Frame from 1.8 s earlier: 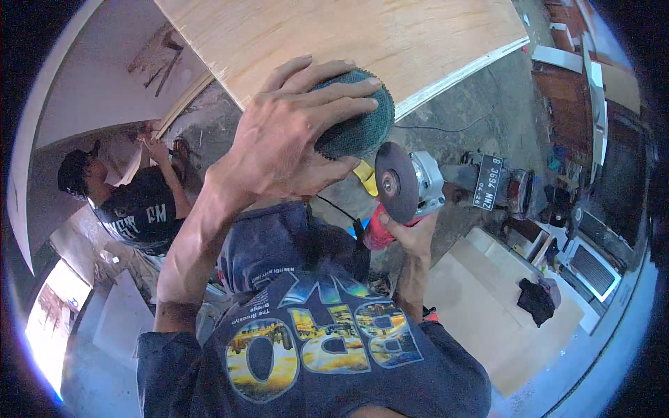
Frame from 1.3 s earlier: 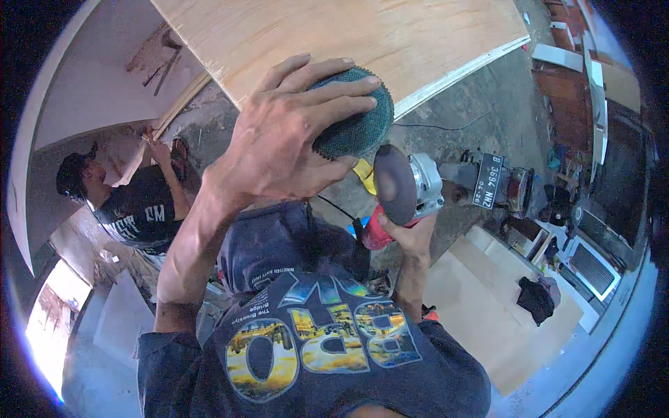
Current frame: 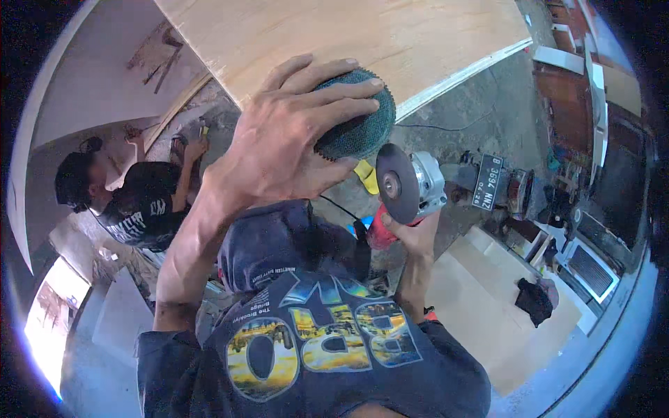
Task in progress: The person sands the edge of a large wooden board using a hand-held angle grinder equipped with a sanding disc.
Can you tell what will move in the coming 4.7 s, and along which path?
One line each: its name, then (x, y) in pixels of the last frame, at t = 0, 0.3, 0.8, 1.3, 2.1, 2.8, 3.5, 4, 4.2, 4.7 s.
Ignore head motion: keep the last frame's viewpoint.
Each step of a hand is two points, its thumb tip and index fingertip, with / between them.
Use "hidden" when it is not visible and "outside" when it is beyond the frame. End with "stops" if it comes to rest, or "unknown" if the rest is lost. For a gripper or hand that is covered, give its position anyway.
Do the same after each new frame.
right hand: (377, 220)/(405, 175) (378, 219)/(407, 171) (379, 223)/(404, 176) (379, 222)/(404, 178) (380, 220)/(405, 174) (379, 219)/(410, 172) (382, 218)/(410, 167) (384, 215)/(411, 165) (385, 214)/(416, 161) (384, 221)/(413, 170)

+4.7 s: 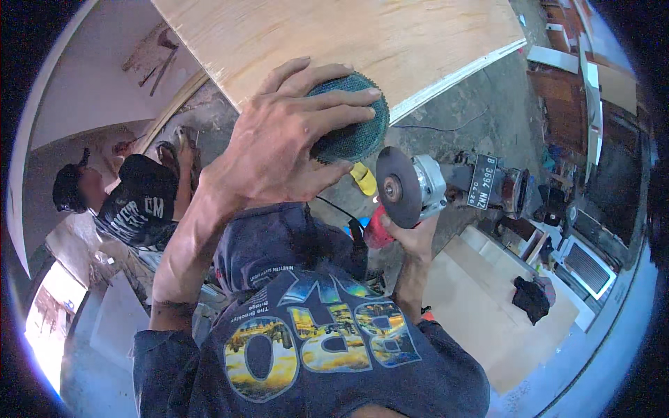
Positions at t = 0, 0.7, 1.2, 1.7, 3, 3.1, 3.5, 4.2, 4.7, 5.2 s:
left hand: (333, 165)/(370, 113) (326, 168)/(370, 118) (328, 167)/(369, 114) (323, 168)/(362, 113) (326, 168)/(361, 101) (325, 169)/(360, 102) (325, 169)/(359, 105) stops

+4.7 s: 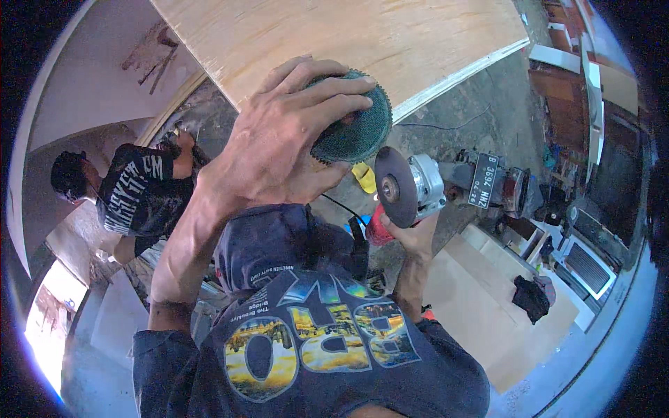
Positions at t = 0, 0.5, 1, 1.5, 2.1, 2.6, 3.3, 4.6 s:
red angle grinder: (406, 199) (405, 198) (413, 202) (406, 198) (406, 198) (406, 198) (409, 200) (419, 203)

